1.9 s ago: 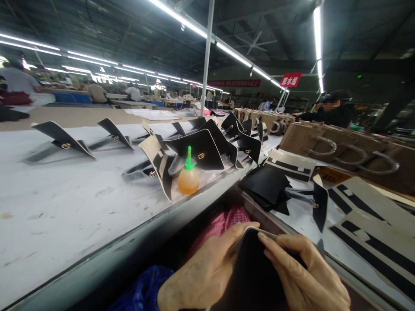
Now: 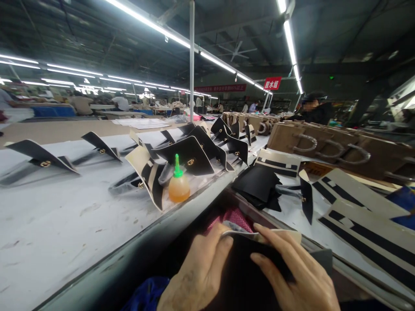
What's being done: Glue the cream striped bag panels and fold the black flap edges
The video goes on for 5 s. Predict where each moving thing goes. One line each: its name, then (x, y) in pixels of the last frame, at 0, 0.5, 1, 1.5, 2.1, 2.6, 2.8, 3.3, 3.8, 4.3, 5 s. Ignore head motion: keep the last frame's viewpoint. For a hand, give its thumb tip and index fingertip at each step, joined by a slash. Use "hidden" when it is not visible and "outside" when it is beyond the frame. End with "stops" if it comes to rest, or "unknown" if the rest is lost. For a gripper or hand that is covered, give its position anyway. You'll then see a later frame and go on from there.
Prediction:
cream and black bag panel with gold clasp: (266, 237) (255, 244) (250, 245) (243, 246) (244, 238) (263, 214) (268, 218) (260, 232) (263, 231) (282, 237) (305, 245)
black lining sheet: (248, 276) (251, 281) (253, 281) (246, 279) (249, 269) (250, 242) (257, 249) (262, 262) (274, 259) (291, 273) (304, 289)
left hand: (222, 240)/(229, 230) (218, 247)/(222, 243) (210, 244)/(215, 245) (205, 246)/(210, 245) (225, 229)/(231, 232) (219, 221)/(226, 224) (221, 230)/(229, 233) (221, 242)/(233, 230) (250, 232)/(262, 220) (277, 244)/(286, 230) (305, 237)/(315, 246)
right hand: (257, 248)/(254, 228) (273, 243)/(274, 239) (279, 241)/(276, 236) (278, 240)/(265, 235) (252, 222)/(246, 229) (304, 240)/(303, 241) (311, 231)/(306, 236) (318, 235)/(317, 246) (322, 237)/(322, 247) (320, 243)/(325, 259) (313, 253)/(316, 270)

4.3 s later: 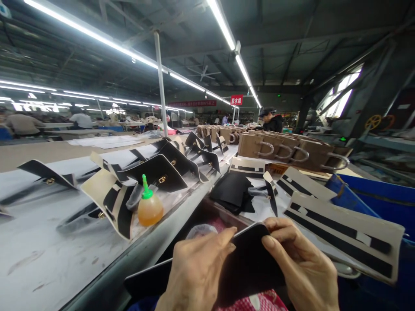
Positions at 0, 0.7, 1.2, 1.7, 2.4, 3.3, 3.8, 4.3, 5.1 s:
cream and black bag panel with gold clasp: (237, 238) (251, 240) (209, 268) (207, 258) (199, 223) (198, 225) (209, 232) (200, 224) (216, 268)
black lining sheet: (243, 268) (250, 279) (214, 272) hidden hidden hidden hidden hidden hidden
left hand: (231, 245)/(239, 230) (248, 232)/(257, 238) (218, 211)/(220, 240) (201, 226)/(204, 205) (186, 240)/(184, 216) unknown
right hand: (262, 234)/(267, 248) (257, 244)/(260, 259) (221, 244)/(216, 243) (229, 228)/(233, 240) (239, 196)/(236, 203) (231, 205)/(233, 209) (234, 193)/(237, 196) (236, 198)/(234, 201) (215, 257)/(220, 244)

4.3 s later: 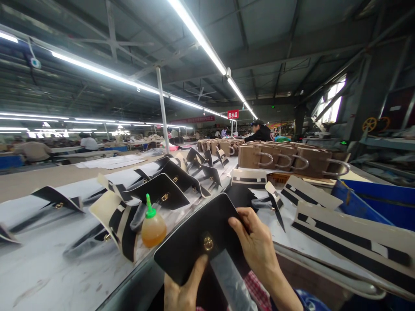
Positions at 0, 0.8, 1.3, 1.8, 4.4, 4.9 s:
cream and black bag panel with gold clasp: (202, 242) (220, 290) (254, 294) outside hidden hidden
left hand: (200, 266)/(193, 255) (185, 255)/(185, 260) unknown
right hand: (234, 213)/(233, 216) (218, 277)/(224, 263) (291, 280)/(292, 284) outside unknown

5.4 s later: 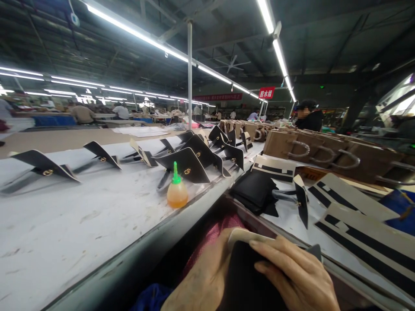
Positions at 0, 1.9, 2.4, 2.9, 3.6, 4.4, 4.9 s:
cream and black bag panel with gold clasp: (245, 237) (258, 250) (253, 244) (257, 253) (261, 262) (246, 241) (259, 245)
black lining sheet: (250, 281) (250, 290) (250, 283) (257, 294) (274, 297) (244, 280) (255, 284)
left hand: (240, 252)/(246, 230) (239, 256)/(246, 251) (229, 247)/(235, 247) (235, 264)/(241, 256) (244, 278)/(258, 262) (229, 234)/(235, 244) (233, 237)/(243, 218)

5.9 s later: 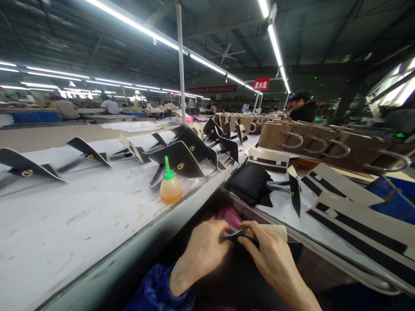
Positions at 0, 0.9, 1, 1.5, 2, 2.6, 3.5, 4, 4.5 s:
cream and black bag panel with gold clasp: (250, 233) (262, 222) (264, 222) (258, 236) (264, 227) (273, 229) (287, 232) (287, 235) (309, 243)
black lining sheet: (237, 276) (244, 251) (248, 255) (265, 274) (271, 260) (280, 270) (291, 279) (285, 277) (303, 283)
left hand: (228, 240)/(234, 238) (220, 230)/(221, 242) (220, 233)/(221, 243) (225, 243)/(234, 254) (242, 230)/(252, 222) (257, 236)/(270, 232) (270, 240)/(273, 262) (266, 241)/(278, 248) (308, 240)/(329, 249)
right hand: (242, 236)/(240, 229) (299, 247)/(299, 253) (297, 245)/(295, 248) (315, 252)/(311, 248) unknown

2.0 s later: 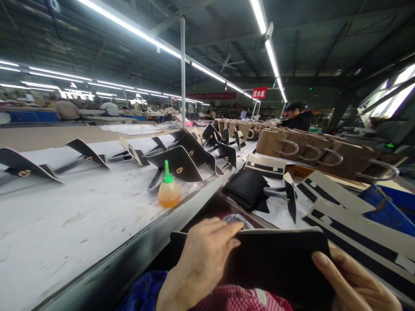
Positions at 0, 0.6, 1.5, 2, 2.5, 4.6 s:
cream and black bag panel with gold clasp: (259, 231) (268, 233) (281, 236) (281, 239) (300, 246) (234, 254)
black lining sheet: (266, 263) (275, 274) (284, 282) (279, 280) (295, 285) hidden
left hand: (239, 234)/(248, 227) (253, 240)/(265, 236) (264, 244)/(267, 265) (261, 245)/(272, 251) (299, 243)/(318, 252) unknown

